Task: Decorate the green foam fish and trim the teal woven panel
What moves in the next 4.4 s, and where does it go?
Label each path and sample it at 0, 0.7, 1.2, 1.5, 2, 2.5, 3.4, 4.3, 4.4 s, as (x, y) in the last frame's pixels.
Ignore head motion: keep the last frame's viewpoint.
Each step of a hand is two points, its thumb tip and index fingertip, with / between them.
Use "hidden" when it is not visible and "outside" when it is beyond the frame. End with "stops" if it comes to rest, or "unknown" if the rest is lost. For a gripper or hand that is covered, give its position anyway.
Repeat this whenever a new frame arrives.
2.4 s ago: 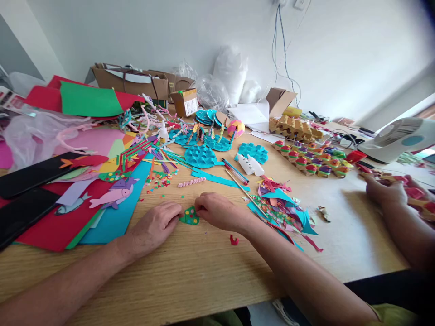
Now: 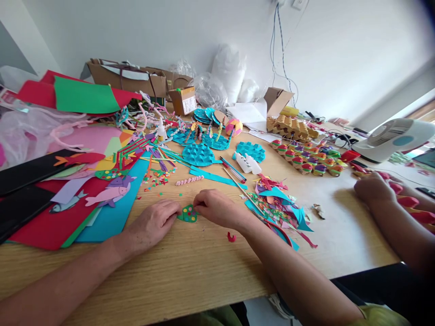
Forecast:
green foam fish with colored dots: (188, 214) (188, 214) (188, 214) (188, 214) (188, 214) (189, 215) (182, 191) (189, 190) (189, 190)
left hand: (174, 213)/(180, 219) (174, 212)/(180, 220) (174, 213)/(180, 219) (175, 213)/(180, 218) (173, 213)/(180, 217) (171, 207)/(181, 210) (174, 181)/(176, 185) (189, 178)/(183, 184) (188, 178)/(182, 184)
right hand: (198, 208)/(194, 211) (196, 211)/(192, 214) (198, 209)/(194, 212) (198, 209)/(195, 213) (207, 205)/(200, 204) (204, 209)/(200, 210) (194, 194)/(198, 197) (201, 198)/(202, 201) (201, 198)/(202, 202)

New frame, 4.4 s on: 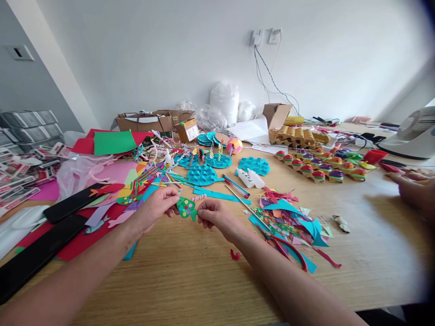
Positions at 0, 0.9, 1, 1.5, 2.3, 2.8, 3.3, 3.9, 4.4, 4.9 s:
left hand: (185, 197)/(181, 203) (188, 198)/(184, 203) (189, 198)/(186, 203) (189, 200)/(187, 206) (188, 202)/(186, 207) (188, 202)/(185, 208) (187, 204)/(184, 209) (187, 204)/(184, 210) (181, 201)/(179, 206) (179, 204)/(177, 208)

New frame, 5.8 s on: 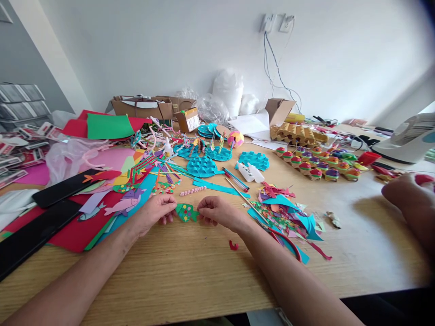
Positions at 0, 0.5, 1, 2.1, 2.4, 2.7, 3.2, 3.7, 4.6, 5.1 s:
red-handled scissors: (281, 240) (281, 240) (281, 240) (281, 240) (281, 240) (281, 240) (281, 240) (281, 247) (264, 226) (257, 236)
left hand: (181, 205)/(176, 210) (177, 209)/(175, 215) (176, 212)/(176, 216) (175, 200)/(174, 205) (176, 200)/(173, 208) (175, 205)/(169, 214) (165, 206)/(155, 214) (164, 207)/(159, 214) (159, 185)/(162, 187) (156, 180)/(160, 185)
right hand: (203, 215)/(198, 213) (204, 219)/(197, 217) (204, 217)/(196, 219) (224, 210)/(215, 213) (223, 288)/(217, 300) (241, 268)/(236, 276) (285, 257)/(283, 258) (289, 251)/(288, 253) (247, 230)/(254, 239) (242, 242)/(250, 251)

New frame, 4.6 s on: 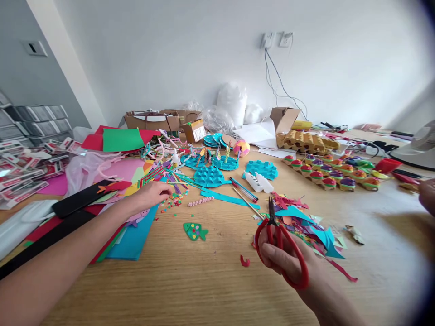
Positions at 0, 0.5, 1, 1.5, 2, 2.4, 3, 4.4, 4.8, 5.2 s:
red-handled scissors: (277, 243) (273, 254) (272, 257) (275, 253) (273, 253) (272, 253) (276, 263) (277, 239) (277, 239) hidden
left hand: (167, 195)/(171, 198) (165, 191)/(168, 195) (171, 190)/(175, 193) (193, 190)/(189, 189) (194, 191)/(189, 190) (186, 189)/(187, 191) (194, 187)/(192, 187) (195, 205)/(194, 203) (196, 206)/(193, 205) (195, 209)/(193, 208)
right hand: (259, 245)/(266, 255) (254, 258)/(264, 268) (251, 260)/(262, 270) (259, 261)/(266, 270) (261, 257)/(270, 263) (272, 255)/(275, 262) (275, 256)/(280, 268) (198, 210)/(197, 211) (197, 210)/(195, 211) (198, 212)/(195, 214)

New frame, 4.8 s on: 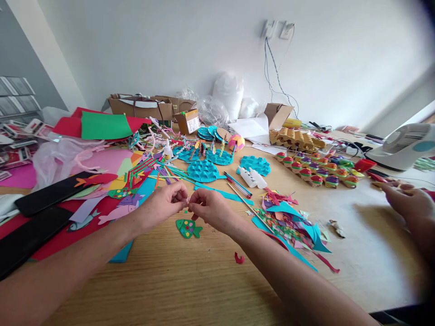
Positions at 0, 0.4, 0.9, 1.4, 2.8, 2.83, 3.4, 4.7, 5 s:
left hand: (191, 203)/(187, 203) (190, 206)/(188, 205) (180, 214)/(183, 214) (168, 225)/(179, 227) (169, 225)/(183, 226) (169, 225)/(184, 226) (172, 226)/(186, 226) (166, 225)/(183, 225) (167, 226)/(182, 225)
right hand: (191, 207)/(189, 208) (193, 209)/(189, 212) (191, 213)/(187, 218) (188, 221)/(185, 226) (188, 221)/(185, 224) (188, 221)/(185, 224) (187, 222)/(184, 225) stops

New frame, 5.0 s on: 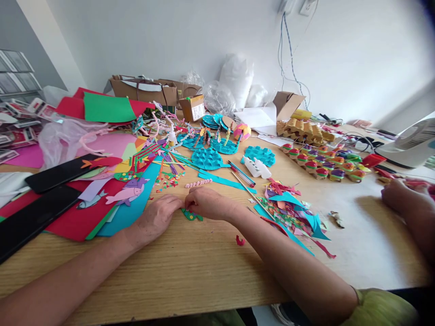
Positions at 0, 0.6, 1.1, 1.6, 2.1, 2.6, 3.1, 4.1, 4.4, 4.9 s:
green foam fish with colored dots: (191, 215) (191, 215) (191, 215) (191, 215) (191, 215) (191, 215) (191, 215) (193, 212) (194, 212) (196, 189)
left hand: (172, 208)/(187, 209) (172, 208)/(187, 209) (172, 207)/(187, 209) (172, 208)/(186, 210) (170, 208)/(187, 209) (171, 208)/(186, 210) (172, 208)/(186, 211) (180, 208)/(186, 207) (181, 209)/(185, 206) (183, 185)/(185, 188)
right hand: (193, 207)/(187, 211) (194, 207)/(186, 210) (193, 207)/(187, 212) (195, 205)/(188, 209) (192, 207)/(187, 210) (193, 207)/(187, 210) (199, 197)/(194, 202) (208, 213)/(205, 210) (207, 212)/(203, 211) (204, 197)/(204, 199)

